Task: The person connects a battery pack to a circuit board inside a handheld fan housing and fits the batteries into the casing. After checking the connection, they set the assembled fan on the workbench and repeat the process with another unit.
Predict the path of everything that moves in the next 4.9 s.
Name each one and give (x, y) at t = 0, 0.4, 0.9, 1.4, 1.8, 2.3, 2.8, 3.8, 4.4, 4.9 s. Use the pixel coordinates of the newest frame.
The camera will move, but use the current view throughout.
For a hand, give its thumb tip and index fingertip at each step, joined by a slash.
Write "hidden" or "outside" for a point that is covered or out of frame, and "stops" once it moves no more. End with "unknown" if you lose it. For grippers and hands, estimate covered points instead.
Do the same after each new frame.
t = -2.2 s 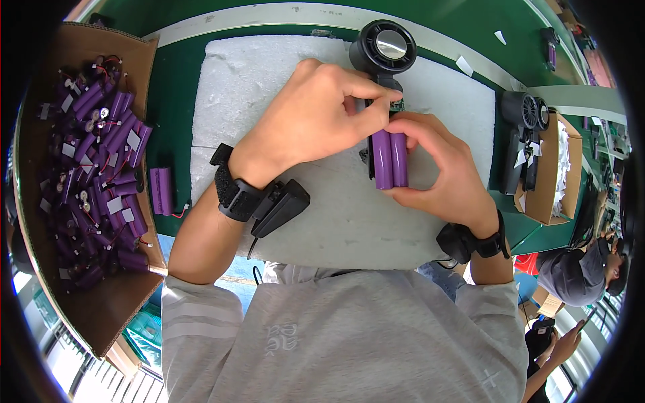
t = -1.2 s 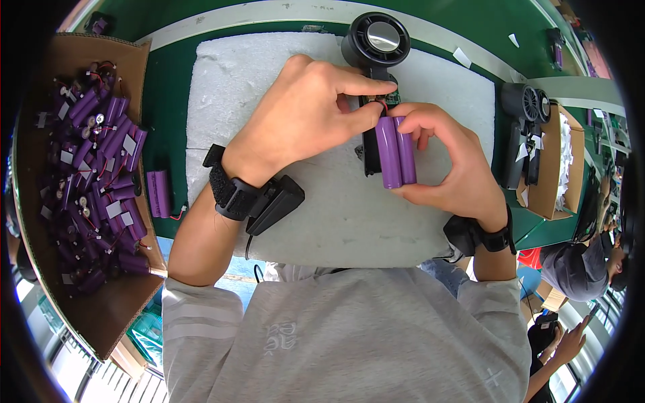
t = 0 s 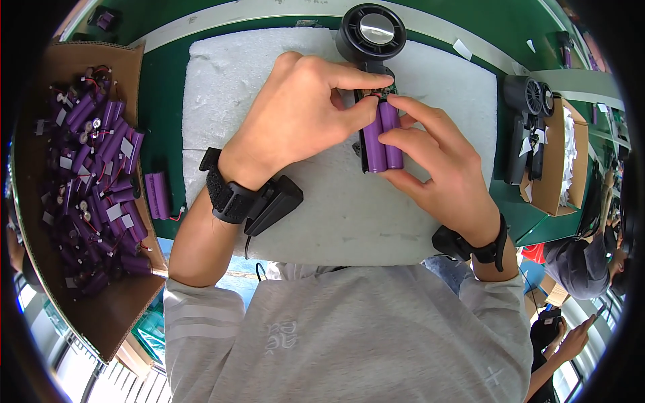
black handheld fan housing: (373, 64) (372, 67) (370, 67) (370, 69) (371, 66) (375, 64) (378, 80) (367, 56) outside outside
purple battery pack: (382, 137) (380, 137) (379, 139) (378, 140) (376, 134) (380, 139) (383, 158) (372, 120) outside outside
left hand: (362, 98)/(384, 77) (367, 102)/(380, 80) (367, 103)/(381, 81) (367, 102)/(380, 80) (367, 115)/(378, 83) (375, 131)/(388, 91) (380, 130)/(402, 101) (368, 89)/(389, 67) (351, 65)/(359, 54) (307, 74)/(305, 45)
right hand: (391, 165)/(388, 137) (386, 162)/(404, 151) (387, 167)/(408, 149) (387, 165)/(405, 148) (384, 164)/(392, 128) (386, 140)/(393, 104) (393, 127)/(401, 123) (398, 151)/(395, 89) outside (511, 105)/(516, 68)

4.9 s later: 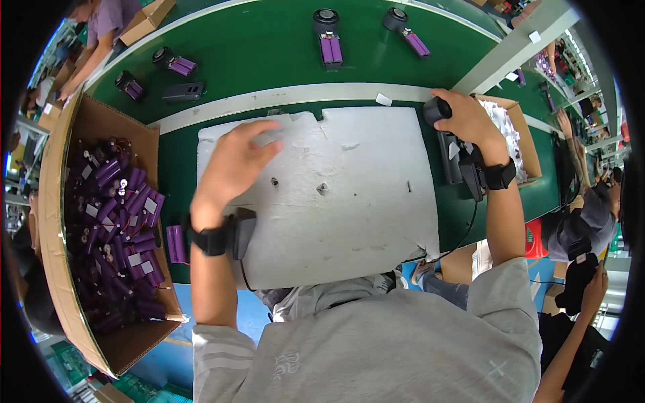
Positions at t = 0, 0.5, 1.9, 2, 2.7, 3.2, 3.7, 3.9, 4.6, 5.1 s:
black handheld fan housing: (444, 139) (482, 122) (363, 137) (361, 142) (347, 150) (344, 152) (338, 145) stops
purple battery pack: (176, 244) (169, 242) (300, 130) (299, 124) (290, 122) (289, 115) (334, 156) (351, 164) (371, 168) (368, 167)
small green circuit board: hidden hidden (354, 159) (352, 169) (326, 165) (326, 171) (325, 169) (325, 168) (324, 165) (332, 164)
white adhesive backing paper: hidden hidden (303, 124) (302, 121) (296, 121) (296, 113) (336, 150) (348, 161) hidden hidden
left hand: (279, 146)/(275, 127) (175, 241)/(162, 221) (291, 109)/(305, 103) (289, 108)/(305, 102) (280, 103)/(294, 91) (282, 106)/(284, 87) (353, 180)/(313, 142) (358, 197)/(333, 165) (332, 175)/(330, 162) (334, 179)/(338, 160)
right hand: (439, 124)/(435, 93) (480, 99)/(478, 67) (368, 111)/(334, 120) (369, 124)/(335, 124) (350, 155)/(346, 152) (349, 153)/(350, 138) (361, 169)/(356, 149) (386, 157)/(376, 150) (347, 170)/(359, 165) (345, 169)/(345, 156)

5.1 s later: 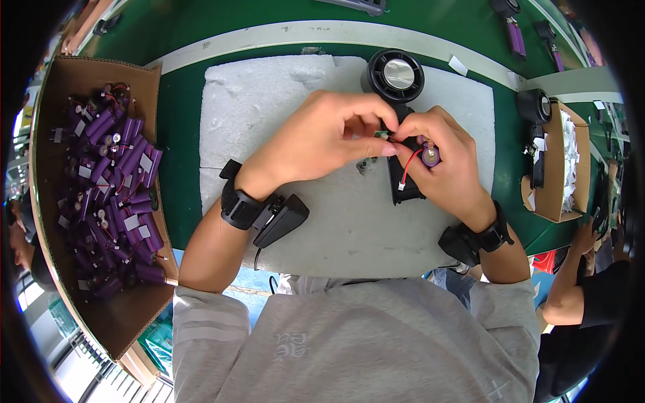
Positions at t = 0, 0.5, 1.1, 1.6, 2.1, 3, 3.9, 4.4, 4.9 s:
purple battery pack: (430, 155) (428, 158) (423, 160) (424, 161) (431, 161) (435, 158) (444, 165) (448, 156) (439, 159)
small green circuit board: (382, 135) (376, 139) (373, 148) (381, 141) (373, 142) (371, 142) (372, 136) (371, 138) hidden
left hand: (381, 155)/(391, 131) (377, 159)/(383, 136) (349, 150)/(376, 147) (382, 154)/(393, 145) (379, 155)/(391, 148) (402, 156)/(384, 149) (397, 148)/(390, 146) (385, 152)/(398, 140) (388, 146)/(395, 136)
right hand: (397, 145)/(402, 131) (399, 149)/(402, 132) (398, 152)/(397, 136) (394, 154)/(397, 135) (402, 154)/(405, 142) (406, 143)/(405, 135) (401, 156)/(403, 151) (408, 153)/(408, 155) (401, 148)/(406, 142)

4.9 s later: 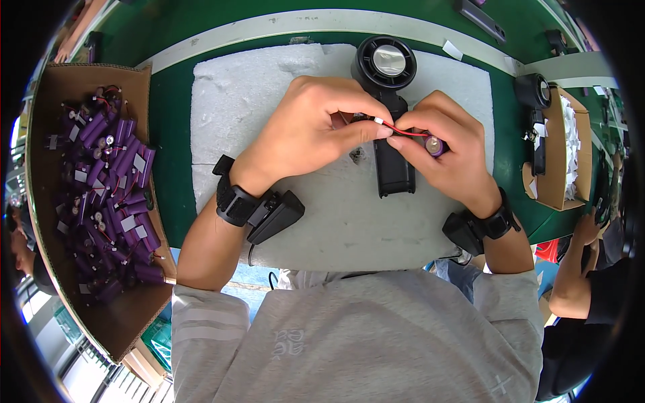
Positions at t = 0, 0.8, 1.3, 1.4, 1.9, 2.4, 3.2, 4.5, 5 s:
small green circuit board: hidden hidden (369, 117) (371, 118) (373, 119) (374, 120) (377, 117) (381, 117) (388, 113)
left hand: (381, 133)/(388, 122) (381, 133)/(389, 119) (382, 140)/(394, 115) (382, 142)/(397, 114) (369, 144)/(388, 117) (367, 146)/(383, 116) (365, 138)/(389, 110) (365, 139)/(394, 114) (370, 129)/(402, 102)
right hand: (395, 135)/(400, 128) (399, 128)/(398, 119) (400, 127)/(399, 116) (402, 126)/(399, 116) (388, 141)/(388, 130) (387, 143)/(388, 133) (390, 145)/(393, 137) stops

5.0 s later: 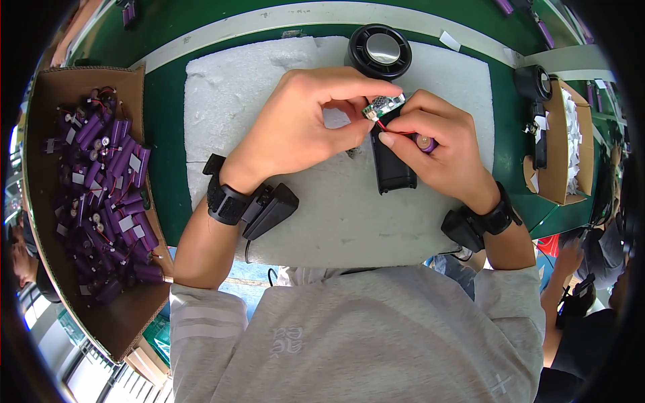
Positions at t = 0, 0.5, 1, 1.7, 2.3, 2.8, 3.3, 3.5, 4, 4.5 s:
purple battery pack: (426, 142) (431, 122) (434, 121) (435, 122) (438, 122) (437, 129) (437, 124) (437, 124) (438, 123) (429, 142)
small green circuit board: (384, 106) (394, 105) (395, 104) (399, 108) (397, 109) (393, 121) (396, 112) stops
left hand: (366, 123)/(397, 94) (364, 118)/(393, 89) (367, 116)/(387, 94) (366, 117)/(389, 99) (368, 116)/(384, 97) (371, 127)/(387, 104) (370, 122)/(386, 102) (370, 121)/(386, 101) (368, 120)/(395, 100) (379, 110)/(393, 103)
right hand: (388, 138)/(394, 130) (395, 114)/(405, 93) (395, 115)/(398, 80) (397, 119)/(395, 86) (404, 115)/(400, 95) (406, 125)/(397, 109) (404, 116)/(404, 99) (403, 116)/(404, 99) (405, 113)/(409, 92) (404, 163)/(390, 97)

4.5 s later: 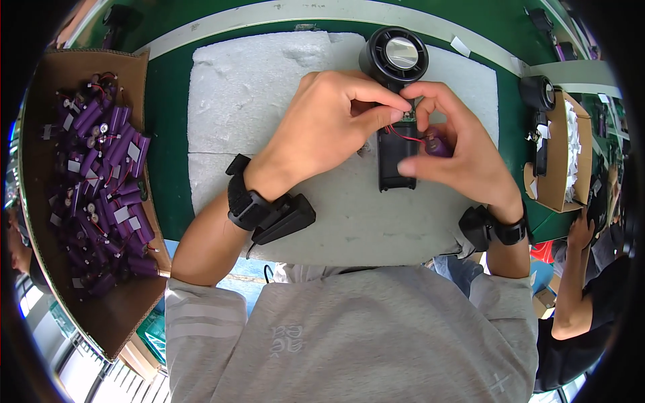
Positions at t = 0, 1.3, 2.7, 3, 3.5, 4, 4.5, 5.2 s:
black handheld fan housing: (397, 107) (383, 95) (384, 94) (383, 90) stops
purple battery pack: (437, 144) (427, 117) (427, 117) (427, 117) (427, 117) (428, 117) (427, 165) (434, 154)
small green circuit board: (403, 115) (382, 95) stops
white adhesive backing paper: hidden (436, 113) (435, 112) (438, 116) (502, 94) hidden hidden hidden
left hand: (389, 109)/(403, 103) (366, 108)/(391, 91) (367, 107)/(392, 88) (369, 110)/(394, 91) (366, 111)/(391, 90) (368, 109)/(393, 90) (369, 106)/(392, 85) (377, 108)/(392, 84)
right hand: (411, 164)/(401, 97) (440, 126)/(444, 116) (442, 132)/(448, 129) (448, 129)/(458, 129) (513, 99)/(506, 94) (424, 134)/(415, 88) (427, 169)/(406, 104) (442, 203)/(413, 97)

